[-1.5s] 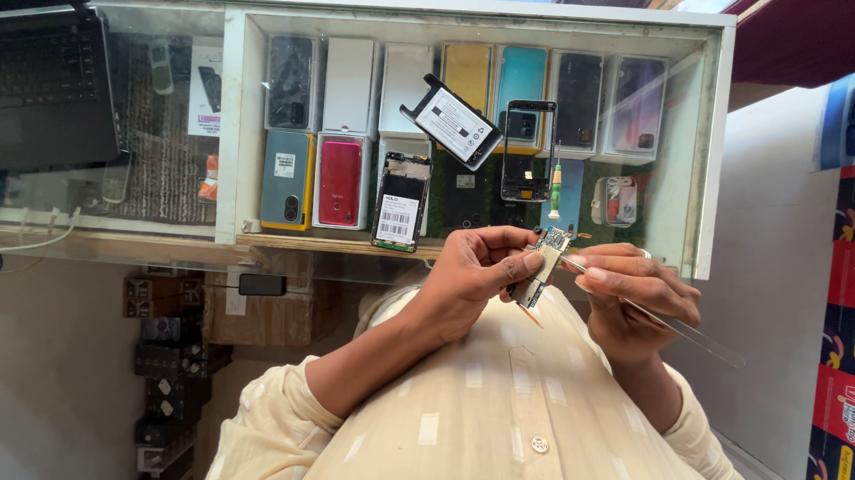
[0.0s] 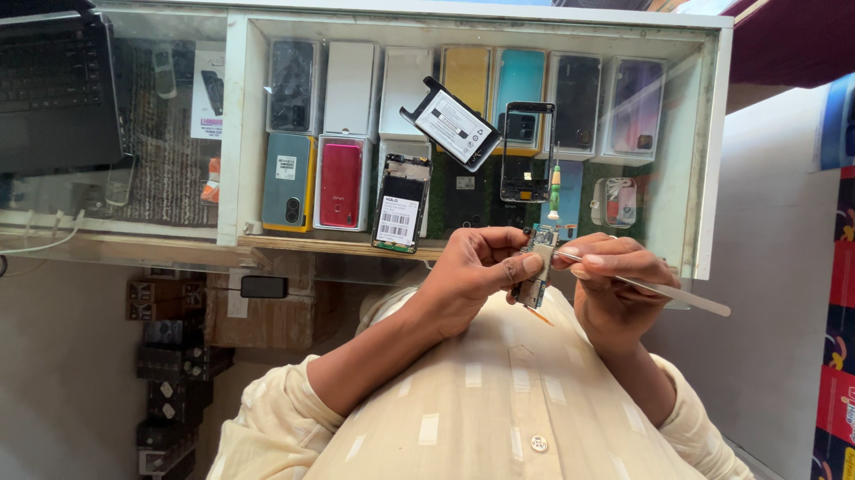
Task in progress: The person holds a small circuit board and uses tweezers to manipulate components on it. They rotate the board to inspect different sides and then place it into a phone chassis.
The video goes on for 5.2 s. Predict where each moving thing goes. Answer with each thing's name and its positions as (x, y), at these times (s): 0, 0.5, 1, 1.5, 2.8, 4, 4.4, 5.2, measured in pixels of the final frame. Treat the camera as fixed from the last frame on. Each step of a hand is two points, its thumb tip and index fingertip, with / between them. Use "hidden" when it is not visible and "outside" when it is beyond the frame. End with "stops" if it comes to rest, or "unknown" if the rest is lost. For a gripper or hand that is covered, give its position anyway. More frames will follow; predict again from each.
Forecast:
small blue circuit board: (537, 267) (538, 261) (533, 261) (535, 265) (536, 263) (539, 262) (537, 248) (534, 252)
metal tweezers: (644, 284) (642, 270) (668, 309) (661, 303) (643, 300) (638, 296) (643, 298) (648, 302)
small metal shield cover: (541, 261) (542, 257) (537, 254) (540, 259) (538, 259) (544, 255) (541, 243) (538, 248)
left hand: (535, 261)/(536, 267) (536, 252)/(538, 252) (527, 248)/(535, 247) (533, 254)/(538, 254) (534, 254)/(541, 255) (532, 250)/(544, 251) (528, 241)/(536, 237) (527, 243)/(534, 237)
right hand: (581, 266)/(592, 262) (585, 263)/(597, 257) (595, 277)/(629, 267) (588, 273)/(616, 266) (574, 274)/(609, 270) (575, 270)/(610, 267) (595, 275)/(628, 273) (574, 274)/(602, 267)

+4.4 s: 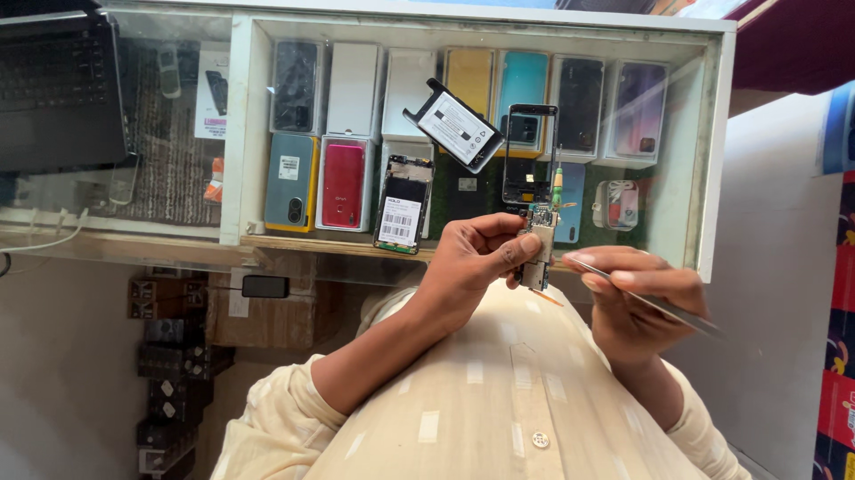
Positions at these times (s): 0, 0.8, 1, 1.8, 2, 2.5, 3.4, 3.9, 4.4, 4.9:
small blue circuit board: (537, 248) (535, 252) (533, 252) (539, 257) (541, 259) (538, 239) (539, 266) (533, 264) (539, 265) (543, 267)
metal tweezers: (643, 297) (647, 301) (643, 306) (642, 281) (641, 281) (683, 266) (575, 280) (577, 316) (573, 319) (589, 311)
small metal shield cover: (541, 243) (539, 248) (537, 248) (541, 252) (545, 252) (540, 234) (536, 261) (532, 259) (538, 260) (553, 252)
left hand: (529, 241)/(536, 237) (528, 243)/(534, 237) (527, 246)/(530, 238) (531, 248)/(543, 249) (535, 248)/(548, 250) (533, 265)/(530, 214) (529, 285)/(548, 224) (529, 280)/(549, 218) (531, 280)/(556, 218) (527, 286)/(556, 214)
right hand: (595, 274)/(627, 273) (574, 274)/(602, 267) (567, 275)/(593, 272) (580, 276)/(607, 265) (581, 274)/(609, 262) (682, 266)/(638, 257) (559, 282)/(542, 268) (560, 289)/(548, 269) (548, 285)/(546, 263) (557, 276)/(569, 259)

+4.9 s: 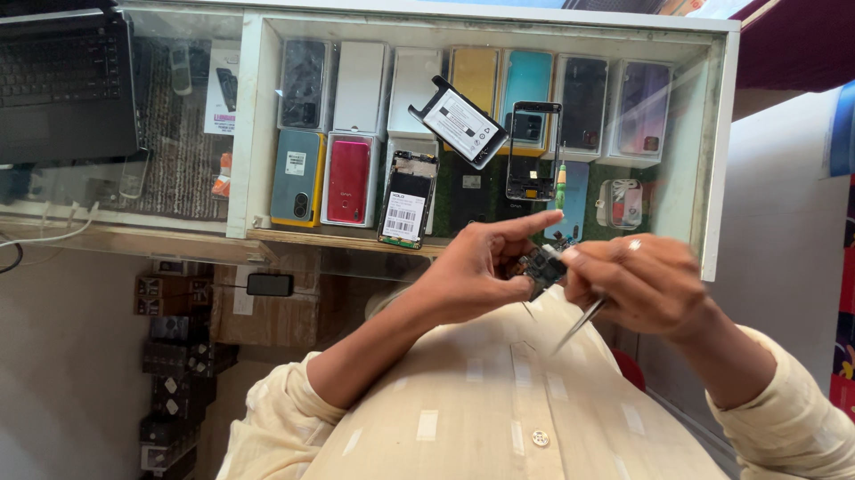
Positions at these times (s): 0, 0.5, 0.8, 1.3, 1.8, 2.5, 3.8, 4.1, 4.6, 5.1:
small blue circuit board: (545, 267) (544, 252) (548, 255) (525, 235) (501, 232) (549, 271) (569, 275) (573, 286) (575, 296) (575, 293)
metal tweezers: (590, 312) (589, 309) (622, 279) (646, 214) (623, 203) (634, 247) (674, 249) (682, 260) (688, 271) (685, 273)
small metal shield cover: (556, 252) (564, 241) (576, 222) (611, 200) (599, 202) (587, 181) stops
left hand: (528, 285)/(560, 214) (537, 272)/(553, 211) (542, 283)/(557, 218) (520, 267)/(532, 205) (493, 256)/(505, 217) (530, 282)/(549, 229) (525, 258)/(550, 223) (528, 272)/(550, 234) (530, 278)/(557, 246) (533, 283)/(554, 240)
right hand: (559, 276)/(571, 259) (571, 258)/(566, 254) (591, 233)/(598, 224) (617, 199)/(630, 176) (609, 200)/(620, 191) (591, 257)/(585, 243) (624, 272)/(620, 246) (626, 283)/(625, 257) (632, 295)/(632, 274) (631, 296)/(631, 272)

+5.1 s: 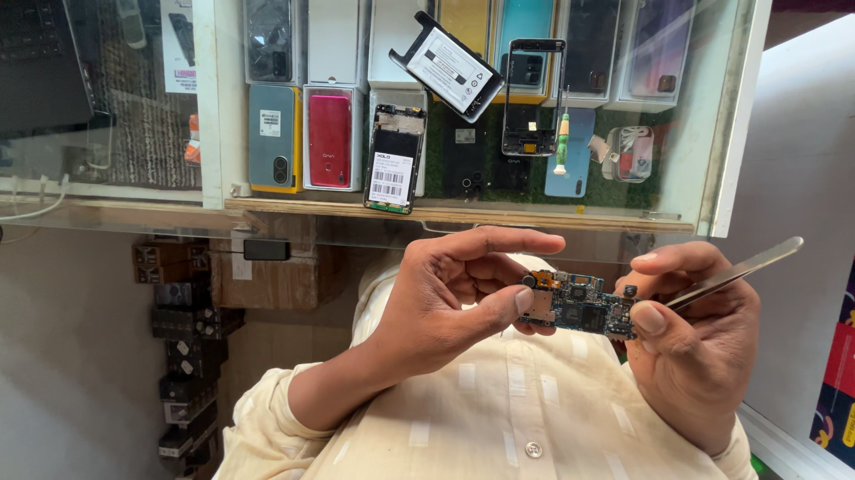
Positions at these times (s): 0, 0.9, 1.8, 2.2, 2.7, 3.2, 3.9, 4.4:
small blue circuit board: (577, 304) (558, 270) (565, 253) (563, 251) (561, 258) (583, 264) stops
metal tweezers: (715, 281) (664, 291) (683, 286) (676, 288) (664, 294) (699, 293) (706, 295) (708, 292)
left hand: (526, 296)/(554, 241) (531, 276)/(535, 199) (531, 260)/(553, 181) (532, 263)/(556, 177) (538, 264)/(552, 185) (545, 260)/(578, 198) (547, 273)/(577, 211) (551, 274)/(577, 209)
right hand: (645, 308)/(646, 274) (597, 310)/(611, 263) (596, 303)/(620, 255) (588, 300)/(618, 248) (581, 301)/(602, 257) (615, 322)/(640, 299) stops

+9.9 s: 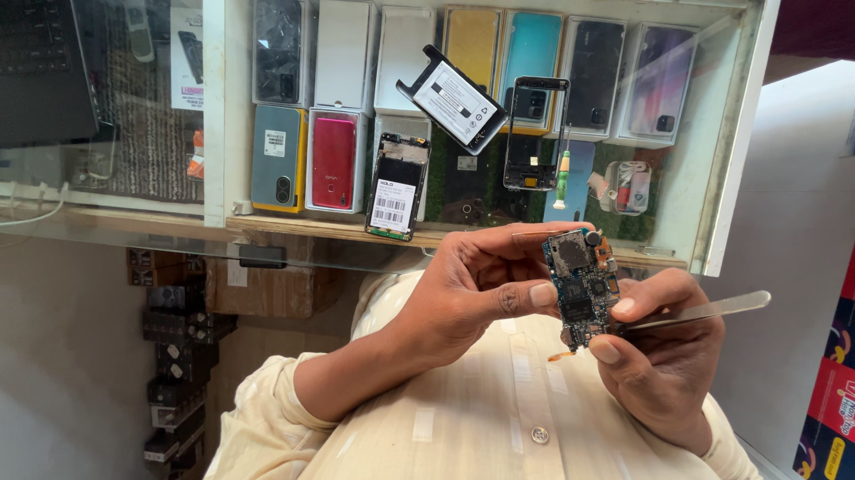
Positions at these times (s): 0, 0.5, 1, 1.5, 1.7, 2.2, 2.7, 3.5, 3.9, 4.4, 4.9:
small blue circuit board: (581, 288) (580, 287) (581, 287) (582, 285) (582, 286) (578, 292) (573, 289) (561, 287) (558, 294) (552, 316) (557, 302)
metal tweezers: (688, 313) (683, 311) (685, 322) (681, 324) (681, 323) (671, 336) (670, 307) (644, 277) (643, 282) (628, 284) (632, 261)
left hand: (547, 291)/(579, 229) (546, 292)/(576, 229) (544, 288)/(577, 229) (548, 285)/(573, 226) (548, 285)/(573, 226) (546, 293)/(567, 223) (542, 290)/(571, 228) (534, 282)/(562, 237) (511, 284)/(552, 229) (529, 289)/(541, 281) (526, 268)/(535, 277)
right hand: (601, 338)/(626, 314) (601, 337)/(624, 312) (602, 342)/(625, 318) (603, 341)/(624, 315) (600, 341)/(623, 316) (591, 348)/(616, 328) (605, 334)/(632, 271) (605, 315)/(603, 252) (597, 314)/(593, 274) (590, 313)/(590, 262) (603, 293)/(590, 253)

